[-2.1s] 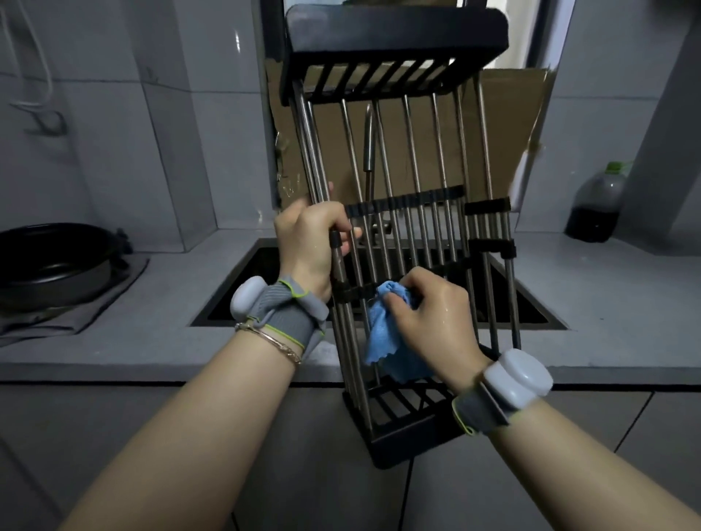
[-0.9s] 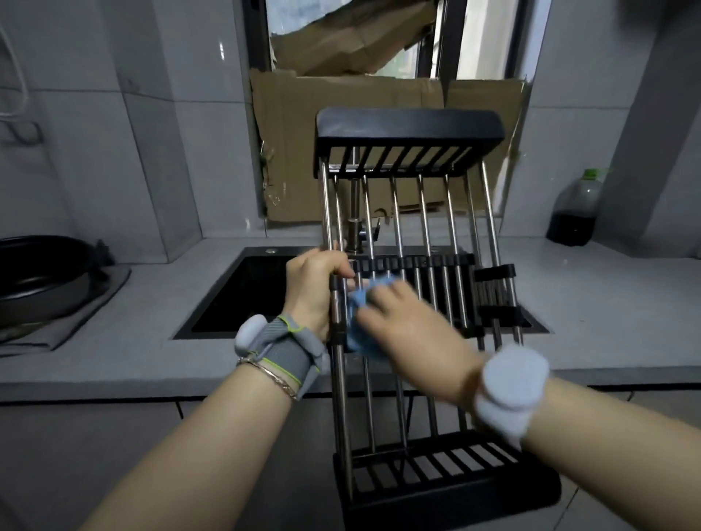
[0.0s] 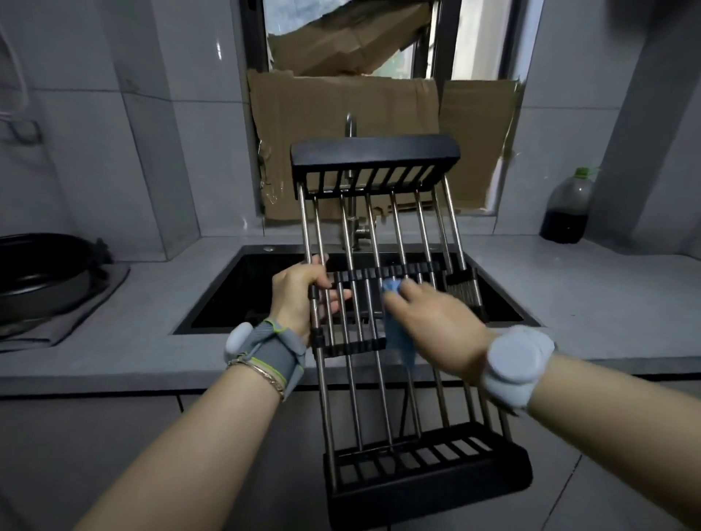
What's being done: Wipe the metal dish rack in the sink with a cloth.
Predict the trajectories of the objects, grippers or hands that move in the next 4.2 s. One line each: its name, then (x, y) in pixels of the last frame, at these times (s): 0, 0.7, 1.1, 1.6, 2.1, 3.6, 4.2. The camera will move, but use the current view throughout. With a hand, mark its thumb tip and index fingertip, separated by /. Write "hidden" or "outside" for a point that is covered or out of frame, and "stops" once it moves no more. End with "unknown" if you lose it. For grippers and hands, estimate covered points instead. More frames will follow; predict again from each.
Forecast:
metal dish rack with black ends: (392, 309) (382, 293) (391, 292) (409, 303) (404, 314) (409, 327) (380, 324)
blue cloth: (396, 317) (398, 368) (395, 292) (400, 255) (366, 324) (384, 318) (413, 350)
left hand: (331, 279)/(340, 263) (317, 267)/(321, 253) (324, 270)/(326, 258) (340, 283)/(350, 257) (343, 295)/(345, 282) (352, 298)/(352, 284) (371, 280)/(365, 283)
right hand: (414, 312)/(385, 276) (399, 342)/(392, 326) (400, 334)/(407, 279) (407, 261)/(417, 218) (368, 371)/(345, 344) (404, 361)/(381, 311) (448, 379)/(448, 365)

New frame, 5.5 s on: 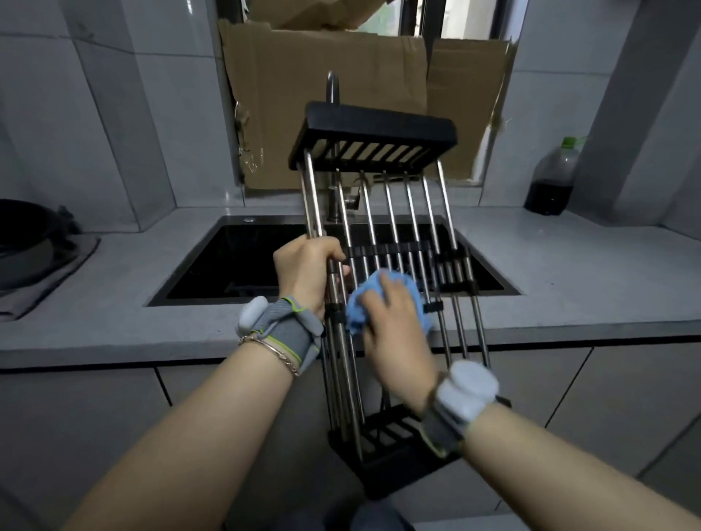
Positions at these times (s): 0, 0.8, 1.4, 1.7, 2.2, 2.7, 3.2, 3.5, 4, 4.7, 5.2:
metal dish rack with black ends: (392, 279) (399, 298) (400, 301) (395, 289) (404, 287) (403, 287) (395, 287) (370, 279) (386, 286) (390, 273) (396, 296)
blue cloth: (383, 300) (358, 300) (368, 340) (362, 270) (317, 290) (340, 313) (341, 304) (355, 410) (395, 273) (366, 349) (377, 313)
left hand: (338, 255)/(337, 249) (334, 278)/(341, 259) (327, 284)/(343, 259) (328, 267)/(342, 259) (311, 257)/(332, 266) (326, 235)/(345, 256) (319, 232)/(333, 261) (301, 222)/(311, 242) (321, 221)/(329, 242) (327, 217)/(330, 235) (337, 239)/(337, 256)
right hand: (367, 334)/(356, 312) (338, 343)/(337, 303) (376, 406)/(347, 352) (365, 274)/(368, 214) (319, 319)/(307, 337) (338, 305)/(328, 281) (330, 295)/(310, 275) (352, 383)/(337, 400) (396, 264)/(403, 233) (377, 350)/(364, 338) (394, 363)/(371, 322)

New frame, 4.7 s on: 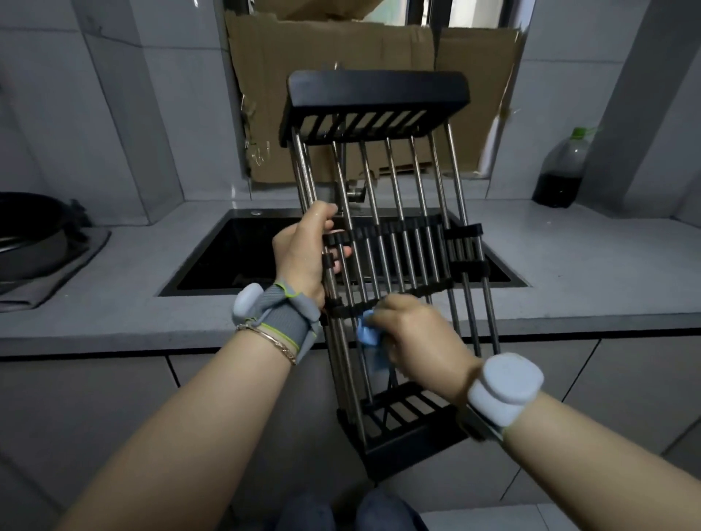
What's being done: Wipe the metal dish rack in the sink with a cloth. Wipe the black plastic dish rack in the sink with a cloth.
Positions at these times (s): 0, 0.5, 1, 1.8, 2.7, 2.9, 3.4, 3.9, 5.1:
metal dish rack with black ends: (396, 263) (404, 286) (430, 325) (408, 320) (371, 279) (357, 266) (439, 217) (600, 213) outside
blue cloth: (372, 337) (383, 303) (387, 229) (466, 201) (466, 289) (467, 315) (535, 248) outside outside
left hand: (335, 207)/(337, 225) (344, 229)/(344, 245) (377, 257)/(382, 271) (357, 253)/(355, 272) (305, 232)/(314, 245) (288, 222)/(307, 235) (396, 235)/(395, 236) (566, 227)/(559, 231) outside
right hand: (383, 338)/(371, 327) (400, 352)/(377, 311) (377, 244)/(380, 206) (492, 188)/(486, 165) (456, 282)/(450, 294) (446, 304)/(447, 316) (522, 236)/(521, 247) outside outside

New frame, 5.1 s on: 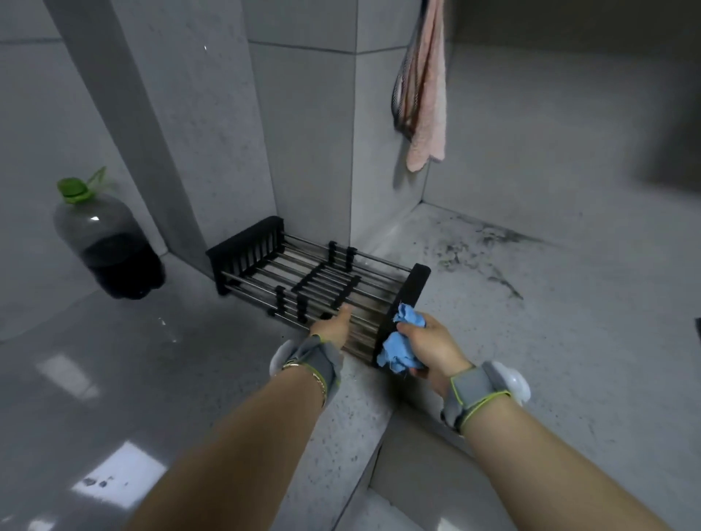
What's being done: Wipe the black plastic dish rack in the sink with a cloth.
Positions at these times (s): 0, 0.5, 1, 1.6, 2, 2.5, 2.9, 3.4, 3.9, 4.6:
metal dish rack with black ends: (323, 287) outside stops
blue cloth: (401, 339) (410, 359) (168, 499) hidden outside outside outside outside outside hidden
left hand: (345, 302)/(336, 330) (317, 346)/(307, 352) (151, 469)/(181, 471) unknown
right hand: (402, 329)/(402, 328) (403, 337)/(399, 345) (146, 473)/(129, 489) unknown

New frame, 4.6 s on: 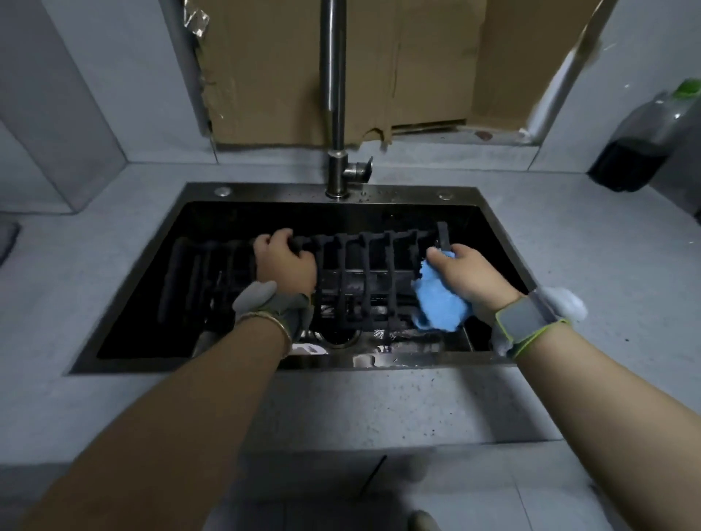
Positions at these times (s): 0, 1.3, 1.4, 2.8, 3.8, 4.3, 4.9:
blue cloth: (440, 294) (407, 419) (409, 420) (475, 341) (477, 365) outside outside
black plastic dish rack: (307, 282) (304, 444) (303, 451) (304, 436) (299, 444) (298, 441) (303, 463)
left hand: (299, 248)/(287, 231) (412, 440)/(371, 420) (418, 446)/(367, 435) (491, 457)/(437, 432) (493, 466)/(439, 436) (482, 458)/(435, 441) (500, 502)/(502, 526)
right hand: (424, 249)/(431, 266) (412, 434)/(400, 398) (433, 438)/(415, 408) (475, 324)/(468, 321) (486, 347)/(474, 334) (555, 501)/(540, 519) outside/(522, 509)

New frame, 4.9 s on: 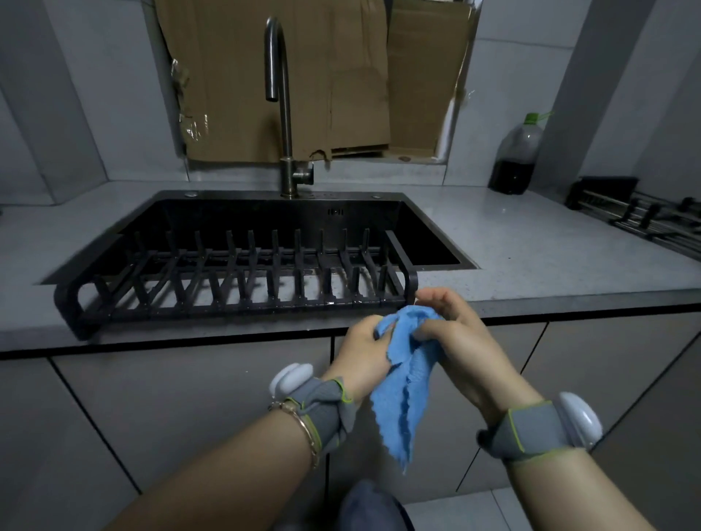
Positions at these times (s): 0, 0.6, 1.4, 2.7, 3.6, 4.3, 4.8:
blue cloth: (405, 374) (412, 305) (382, 325) (374, 363) (373, 323) (317, 322) (312, 358)
black plastic dish rack: (241, 280) (241, 280) (237, 282) (187, 292) (241, 268) (231, 262) (230, 262)
left hand: (402, 327)/(402, 337) (367, 292)/(360, 259) (351, 302)/(321, 265) (347, 287)/(339, 286) (358, 276)/(350, 288) (308, 292)/(300, 307) (310, 301)/(301, 307)
right hand: (409, 335)/(409, 306) (412, 296)/(411, 289) (375, 306)/(376, 292) (359, 332)/(345, 338) (372, 288)/(360, 269) (313, 318)/(305, 299) (298, 346)/(295, 338)

